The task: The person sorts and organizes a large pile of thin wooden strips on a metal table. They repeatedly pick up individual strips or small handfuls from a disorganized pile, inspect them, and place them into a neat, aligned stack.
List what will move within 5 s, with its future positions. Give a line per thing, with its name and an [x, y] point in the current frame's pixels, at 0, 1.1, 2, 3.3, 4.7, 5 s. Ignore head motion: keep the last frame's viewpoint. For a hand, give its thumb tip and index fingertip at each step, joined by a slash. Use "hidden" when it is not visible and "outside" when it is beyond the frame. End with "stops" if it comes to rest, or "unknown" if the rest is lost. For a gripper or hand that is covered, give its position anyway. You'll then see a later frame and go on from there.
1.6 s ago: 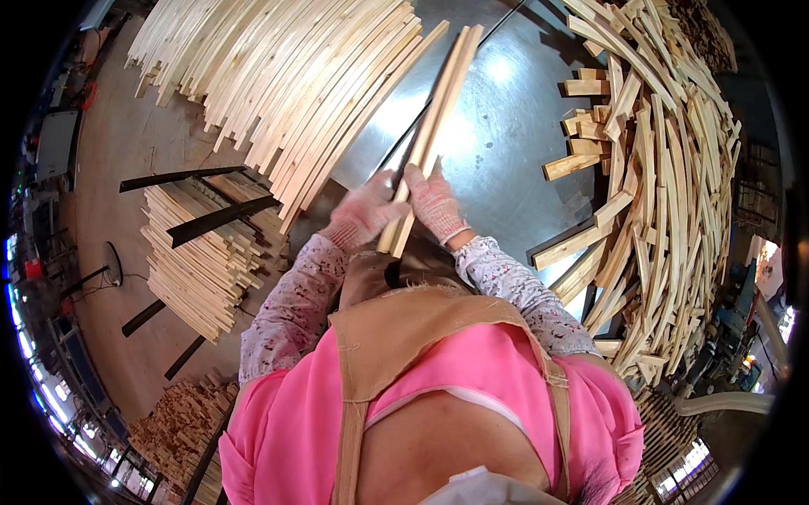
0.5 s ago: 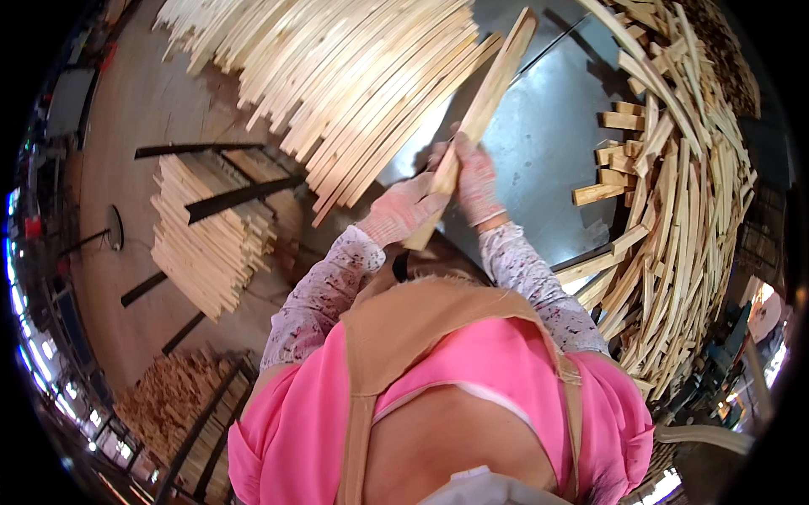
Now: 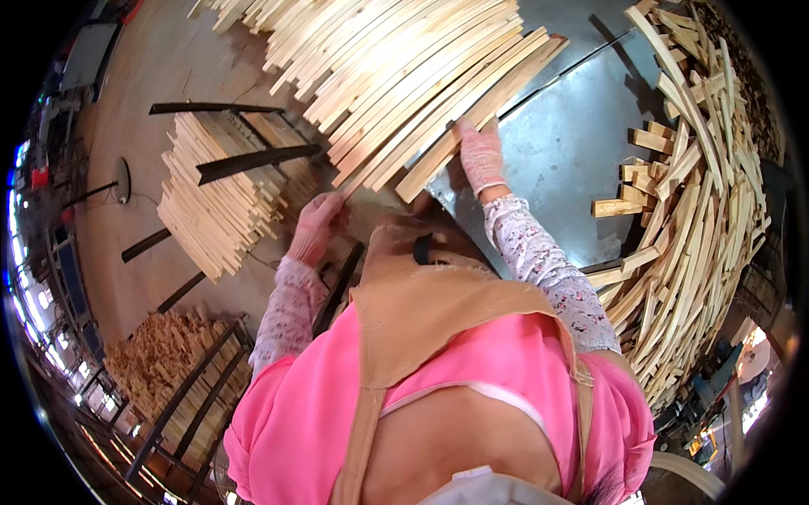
pale wooden strip: [483, 120] [637, 393] hidden hidden hidden hidden
pale wooden strip: hidden hidden hidden [663, 161] [362, 56] [362, 56]
pale wooden strip: hidden hidden hidden [637, 178] [577, 102] [474, 38]
pale wooden strip: hidden hidden hidden [677, 269] [594, 231] [563, 176]
left hand: [336, 196]/[343, 198] [535, 148]/[527, 119] [621, 335]/[644, 338] [669, 169]/[661, 157] [555, 154]/[540, 116] [442, 87]/[420, 51]
right hand: [460, 121]/[479, 116] [622, 397]/[626, 391] [579, 412]/[578, 407] [630, 320]/[635, 311] [613, 266]/[621, 242] [564, 191]/[565, 189]

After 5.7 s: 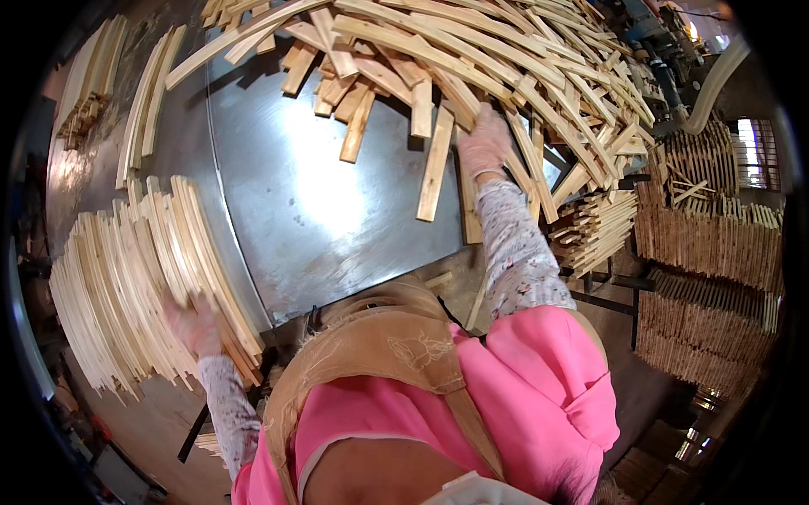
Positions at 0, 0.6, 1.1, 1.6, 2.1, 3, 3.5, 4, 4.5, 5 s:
pale wooden strip: hidden [379, 136] [240, 228] [234, 275] [234, 275] hidden hidden hidden hidden hidden
pale wooden strip: [453, 88] [433, 136] hidden hidden hidden hidden hidden hidden hidden hidden
small bunch of wooden strips: hidden hidden [424, 42] [391, 91] [274, 230] [234, 259] stops
pale wooden strip: hidden hidden hidden hidden hidden [435, 147] [417, 154] [319, 202] [279, 252] [252, 250]
pale wooden strip: hidden hidden hidden hidden hidden [518, 132] [495, 208] [331, 193] [286, 242] [259, 245]
left hand: [196, 293]/[161, 286] [406, 157]/[393, 152] [274, 279]/[244, 278] [336, 189]/[307, 176] [271, 244]/[264, 244] [389, 211]/[371, 180] [383, 239]/[373, 205] [365, 246]/[330, 223] [304, 299]/[288, 292] [290, 310]/[269, 297]
right hand: [468, 129]/[483, 107] [429, 165]/[425, 162] [452, 82]/[462, 43] [400, 140]/[394, 133] [296, 249]/[297, 240] [520, 176]/[537, 160] [520, 275]/[526, 251] [335, 203]/[330, 183] [313, 277]/[305, 268] [271, 270]/[281, 262]

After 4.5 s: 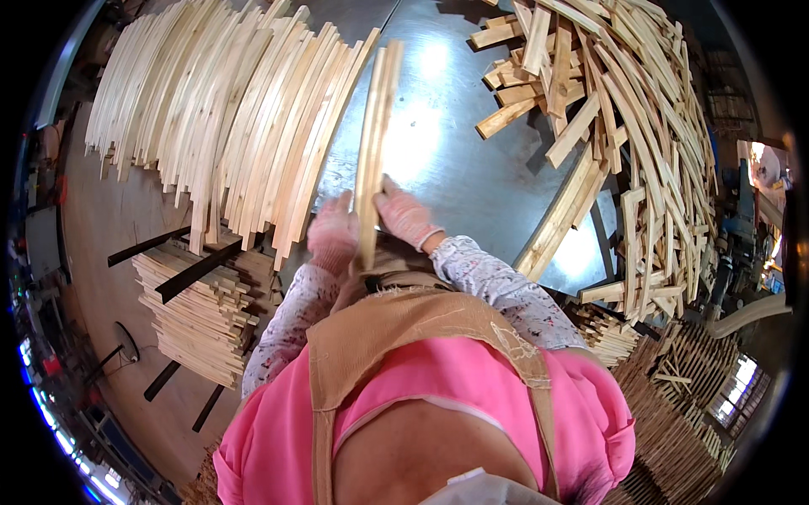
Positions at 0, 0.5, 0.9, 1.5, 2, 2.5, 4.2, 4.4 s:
pale wooden strip: [368, 154] [348, 133] [328, 138] [328, 138] [328, 138] [328, 138] hidden hidden
pale wooden strip: [380, 151] [358, 134] [348, 139] [334, 147] [345, 140] [345, 140] hidden hidden
wide pale wooden strip: hidden hidden [368, 121] [227, 130] [246, 107] [269, 103] hidden hidden
tan wooden strip: hidden hidden hidden hidden [568, 64] [560, 66] [354, 143] [354, 143]
left hand: [351, 209]/[342, 193] [335, 208]/[327, 182] [337, 149]/[342, 117] [234, 148]/[214, 129] [230, 159]/[220, 122] [507, 79]/[486, 52] [445, 2]/outside outside
right hand: [377, 198]/[374, 186] [348, 163]/[358, 164] [391, 140]/[382, 132] [325, 197]/[350, 163] [412, 165]/[419, 144] [536, 98]/[559, 82] [524, 17]/[519, 26] [519, 2]/[507, 11]

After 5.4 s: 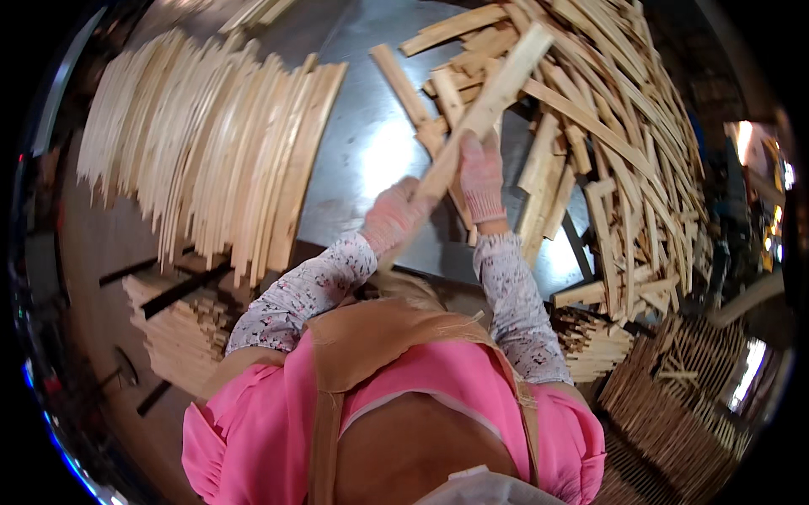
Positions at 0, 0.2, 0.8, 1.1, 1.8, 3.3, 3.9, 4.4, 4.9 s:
pale wooden strip: [468, 136] [345, 136] [356, 153] [347, 159] [294, 186] hidden hidden hidden hidden
tan wooden strip: hidden [493, 94] [487, 103] [354, 144] [298, 181] hidden hidden hidden hidden
small bunch of wooden strips: [423, 126] [411, 118] [424, 137] [424, 137] [424, 137] [325, 160] stops
pale wooden strip: hidden hidden hidden hidden hidden hidden [540, 142] [541, 130] [374, 197]
small bunch of wooden strips: hidden hidden hidden hidden hidden hidden [565, 115] [572, 208] [556, 185]
left hand: [434, 200]/[417, 199] [334, 201]/[320, 197] [332, 220]/[318, 199] [348, 217]/[330, 202] [299, 233]/[288, 203] [337, 247]/[317, 224] [459, 193]/[459, 172] [529, 155]/[523, 158] [359, 257]/[344, 240]
right hand: [461, 138]/[466, 126] [408, 145]/[435, 120] [470, 126]/[508, 110] [347, 205]/[366, 186] [334, 206]/[344, 170] [322, 234]/[327, 222] [597, 148]/[610, 123] [594, 257]/[609, 229] [565, 230]/[570, 203]

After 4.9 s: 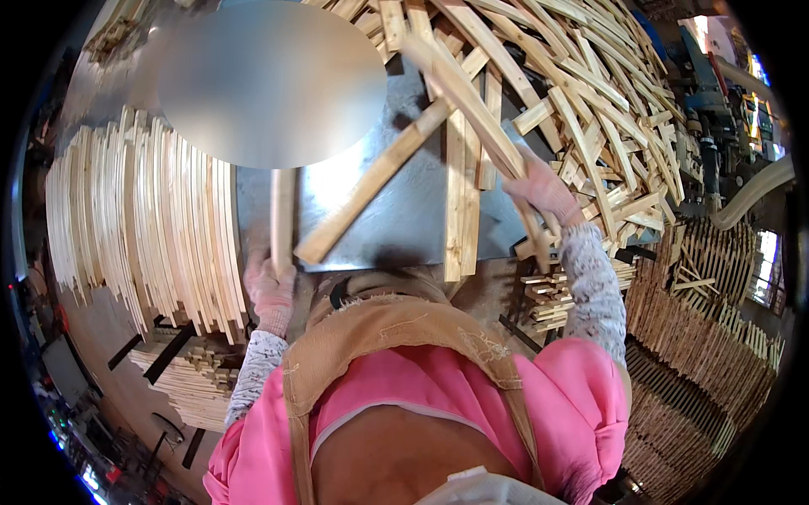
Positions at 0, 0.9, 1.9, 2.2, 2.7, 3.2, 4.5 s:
pale wooden strip: [283, 208] [248, 219] [153, 257] [145, 239] hidden hidden hidden
small bunch of wooden strips: [487, 133] [301, 159] [250, 203] [250, 203] [250, 203] [250, 203] hidden
long wooden strip: [455, 189] [455, 189] hidden hidden [470, 162] [528, 162] [535, 194]
pair of tan wooden strips: hidden hidden hidden hidden [339, 91] [389, 83] [347, 172]
left hand: [290, 270]/[274, 256] [256, 240]/[272, 229] [155, 269]/[127, 255] [161, 274]/[132, 257] [285, 152]/[263, 116] [397, 110]/[358, 80] [355, 263]/[351, 248]
right hand: [504, 185]/[508, 149] [277, 167]/[299, 146] [155, 221]/[154, 218] [164, 215]/[157, 194] [462, 221]/[488, 202] [522, 208]/[543, 195] [344, 193]/[347, 188]

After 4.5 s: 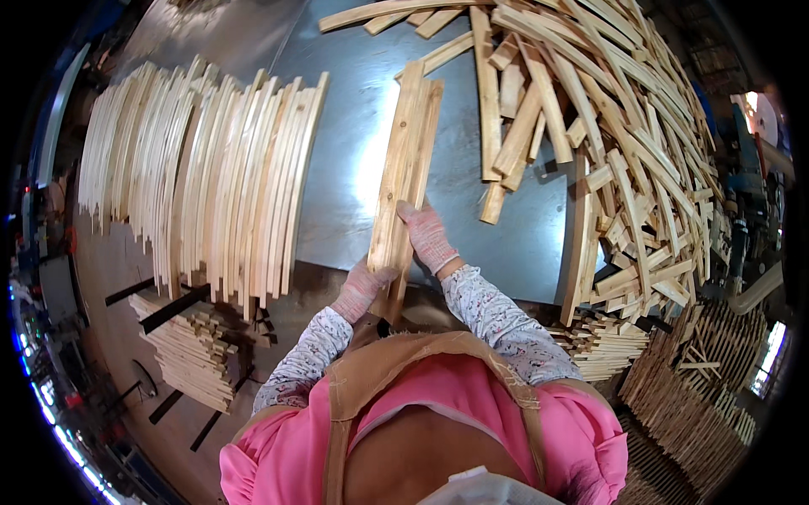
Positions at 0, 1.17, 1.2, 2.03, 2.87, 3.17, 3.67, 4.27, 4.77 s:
pair of tan wooden strips: [404, 183] [317, 191] [317, 191] [317, 191] hidden hidden hidden hidden hidden
tan wooden strip: hidden [464, 117] [464, 117] [419, 127] [326, 193] [326, 193] [326, 193] hidden hidden
tan wooden strip: hidden [546, 170] [546, 170] [474, 190] [337, 193] [337, 193] [337, 193] hidden hidden
tan wooden strip: hidden hidden hidden hidden [543, 156] [538, 145] [442, 176] [348, 176] [357, 161]
pale wooden strip: hidden hidden hidden hidden hidden hidden [429, 196] [408, 194] [403, 197]
pale wooden strip: hidden hidden hidden hidden [539, 146] [527, 165] [522, 235] [417, 180] [412, 184]
left hand: [392, 274]/[389, 259] [395, 236]/[385, 213] [411, 225]/[401, 205] [386, 204]/[380, 192] [455, 233]/[444, 203] [541, 182]/[518, 153] [387, 294]/[367, 263] [405, 276]/[397, 258] [347, 251]/[345, 229]
right hand: [398, 202]/[399, 199] [554, 218]/[568, 201] [556, 222]/[568, 205] [473, 239]/[468, 231] [522, 209]/[559, 198] [520, 222]/[537, 215] [532, 339]/[540, 327] [407, 266]/[424, 239] [394, 245]/[423, 217]

